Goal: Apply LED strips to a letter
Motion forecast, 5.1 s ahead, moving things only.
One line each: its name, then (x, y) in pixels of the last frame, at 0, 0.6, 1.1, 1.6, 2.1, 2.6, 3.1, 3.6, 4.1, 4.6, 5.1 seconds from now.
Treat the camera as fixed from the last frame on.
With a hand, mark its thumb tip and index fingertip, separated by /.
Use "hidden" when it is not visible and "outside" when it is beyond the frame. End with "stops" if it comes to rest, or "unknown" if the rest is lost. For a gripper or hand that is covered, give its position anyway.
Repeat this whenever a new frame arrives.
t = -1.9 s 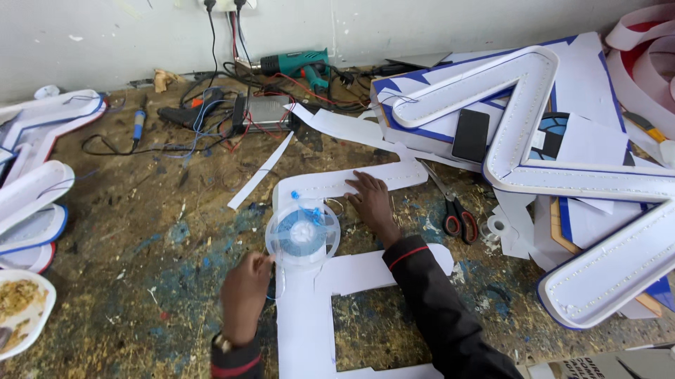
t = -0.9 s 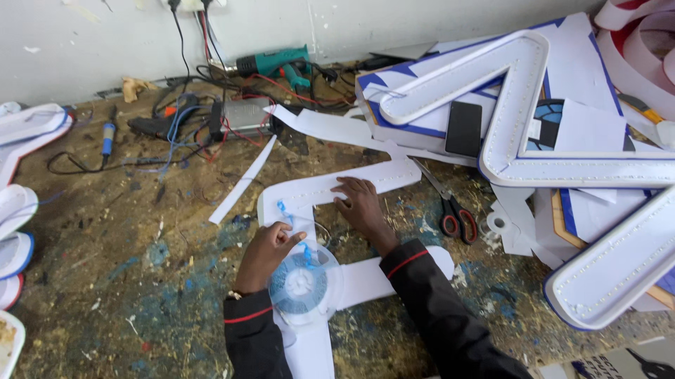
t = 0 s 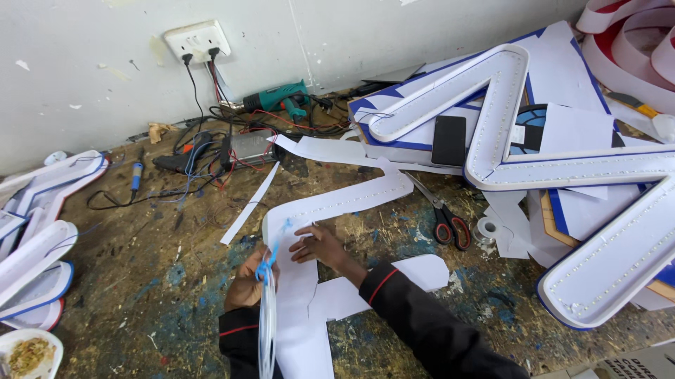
round plastic LED strip reel: (268, 321) (291, 333) (282, 327) outside (327, 371) (388, 258) (218, 254) (183, 300) stops
white LED strip with blue backing: (281, 238) (286, 258) (298, 253) (277, 298) (277, 275) (265, 300) (261, 337) (255, 308) (271, 234) (289, 226) (280, 246)
left hand: (271, 277)/(272, 261) (295, 293)/(303, 264) (271, 292)/(278, 267) (284, 339)/(295, 335) (291, 299)/(308, 299) (264, 334)/(268, 327) (295, 347)/(298, 325) (262, 373)/outside (278, 232)/(265, 222) (297, 222)/(295, 229) (285, 247)/(289, 259)
right hand: (294, 235)/(284, 231) (288, 229)/(285, 244) (331, 340)/(354, 356) (350, 377)/outside (332, 374)/(331, 375) (418, 269)/(411, 268) (243, 260)/(232, 251) (298, 237)/(296, 242) (299, 206)/(296, 202) (292, 235)/(292, 210) (299, 269)/(293, 223)

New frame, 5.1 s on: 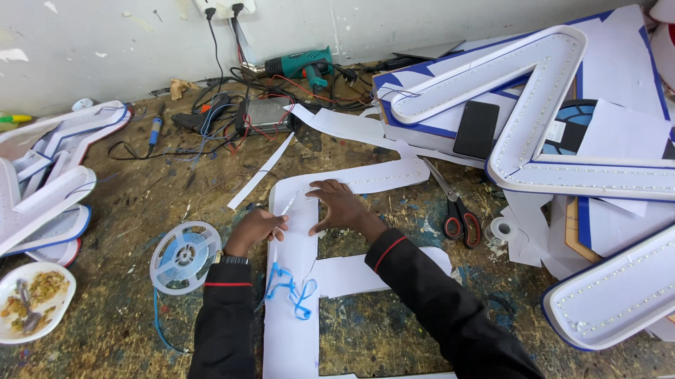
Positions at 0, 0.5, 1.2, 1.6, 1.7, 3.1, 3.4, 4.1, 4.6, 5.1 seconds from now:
white LED strip with blue backing: (284, 217) (282, 233) (280, 214) (292, 251) (280, 247) (279, 264) (305, 270) (314, 271) (301, 272) (282, 268)
left hand: (289, 219)/(292, 231) (282, 238)/(286, 251) (279, 211)/(288, 208) (287, 268)/(299, 271) (273, 264)/(285, 264) (271, 299)/(283, 299) (308, 319)/(317, 325) (320, 319)/(332, 324) (301, 322)/(309, 332) (277, 311)/(289, 324)
right hand: (299, 242)/(299, 196) (304, 198)/(299, 189) (295, 184)/(297, 184) (294, 192)/(294, 190) (292, 197)/(293, 189) (292, 191)/(293, 191) (291, 193)/(293, 193) (287, 193)/(291, 194) (292, 185)/(293, 188) (288, 192)/(286, 191)

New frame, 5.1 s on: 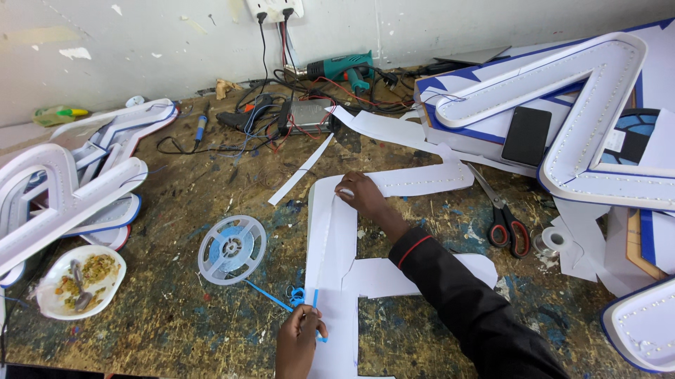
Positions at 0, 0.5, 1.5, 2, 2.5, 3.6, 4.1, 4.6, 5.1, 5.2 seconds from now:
white LED strip with blue backing: (320, 268) (329, 275) (339, 275) (343, 277) (334, 276) (334, 272) (337, 266) (330, 258) (339, 280) (340, 283)
left hand: (314, 311)/(324, 325) (324, 320)/(330, 331) (337, 331)/(337, 308) (345, 337)/(344, 312) (328, 337)/(328, 312) (328, 326)/(325, 306) (334, 323)/(340, 307) (324, 315)/(330, 294) (342, 342)/(342, 316) (344, 345)/(342, 318)
right hand: (328, 193)/(326, 192) (329, 195)/(328, 194) (325, 198)/(330, 197) (328, 195)/(333, 190) (327, 201)/(333, 194) (344, 253)/(349, 229) (331, 195)/(333, 197) (328, 192)/(332, 195) stops

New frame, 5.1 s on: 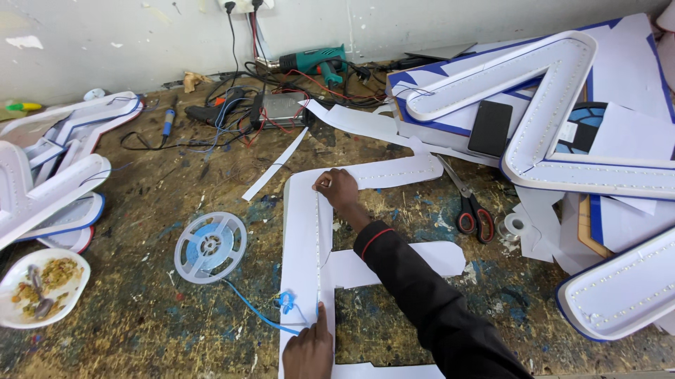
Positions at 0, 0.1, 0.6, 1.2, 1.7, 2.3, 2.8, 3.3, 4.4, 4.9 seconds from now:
white LED strip with blue backing: (319, 268) (320, 272) (317, 270) (316, 268) (315, 269) (315, 270) (315, 277) (314, 281) (316, 315) (315, 307)
left hand: (323, 330)/(322, 304) (325, 333)/(323, 307) (322, 333)/(321, 307) (325, 332)/(321, 305) (323, 333)/(320, 305) (318, 334)/(311, 306) (287, 350)/(281, 335) (308, 305)/(307, 289) (279, 312)/(279, 317) (250, 271)/(222, 259)
right hand: (304, 184)/(309, 186) (303, 184)/(308, 186) (301, 186)/(307, 188) (301, 186)/(308, 189) (301, 191)/(306, 186) (307, 275)/(305, 244) (314, 292)/(313, 258) (315, 296)/(313, 296) (325, 288)/(339, 267) (244, 347)/(247, 330)

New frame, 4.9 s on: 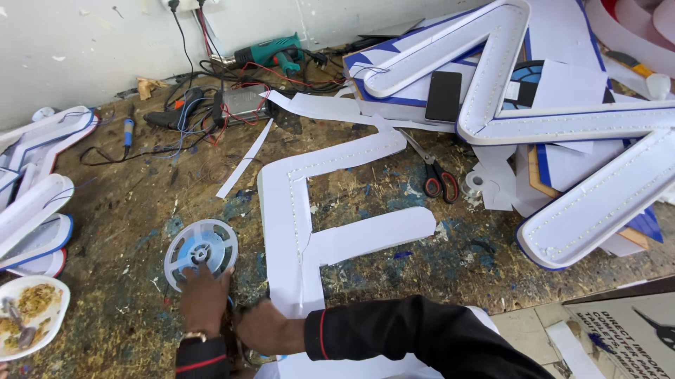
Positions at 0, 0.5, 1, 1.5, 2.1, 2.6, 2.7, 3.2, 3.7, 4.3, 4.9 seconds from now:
round plastic LED strip reel: (200, 255) (193, 235) (211, 245) (148, 270) (169, 246) (194, 263) (195, 244) (149, 316) (123, 315) stops
white LED strip with blue backing: (301, 295) (238, 292) (286, 251) (321, 206) (342, 175) (301, 226) (304, 199) (319, 186) (338, 243) (335, 277) (333, 293)
left hand: (232, 271)/(203, 264) (229, 222)/(205, 221) (221, 233)/(224, 226) (211, 235)/(206, 229) (224, 238)/(230, 236) (208, 242)/(197, 245) (192, 243)/(176, 254) (189, 282)/(170, 290) (268, 306)/(274, 287) (295, 301)/(294, 287) (325, 333)/(328, 314)
right hand: (236, 343)/(237, 326) (254, 336)/(234, 321) (306, 259)/(309, 260) (383, 199)/(394, 200) (280, 248)/(282, 213) (316, 224)/(327, 242) (357, 169)/(356, 194) (407, 124)/(391, 149) (361, 212)/(361, 225) (377, 249)/(384, 223) (395, 252)/(384, 250)

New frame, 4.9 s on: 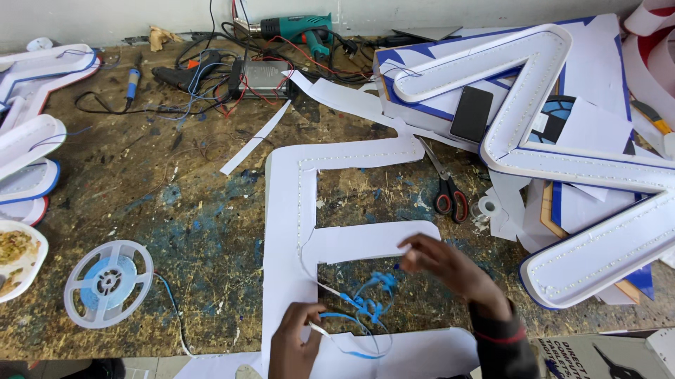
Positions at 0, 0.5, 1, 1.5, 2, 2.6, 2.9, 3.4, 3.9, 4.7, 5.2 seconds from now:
white LED strip with blue backing: (332, 295) (309, 275) (309, 250) (314, 245) (329, 239) (331, 233) stops
left hand: (318, 334)/(324, 315) (326, 336)/(335, 320) (306, 243)/(303, 245) (305, 238)/(302, 242) (305, 243)/(306, 240) (302, 242)/(305, 242) (303, 245)/(300, 246) (302, 247)/(301, 250) (302, 244)/(301, 241) stops
right hand: (409, 268)/(396, 263) (316, 293)/(322, 289) (306, 257)/(302, 268) (326, 257)/(326, 266) (351, 249)/(349, 251) (349, 236)/(346, 238) (344, 232)/(344, 237) (347, 236)/(347, 239) (348, 234)/(348, 238) (348, 233)/(354, 238) (349, 235)/(358, 242)

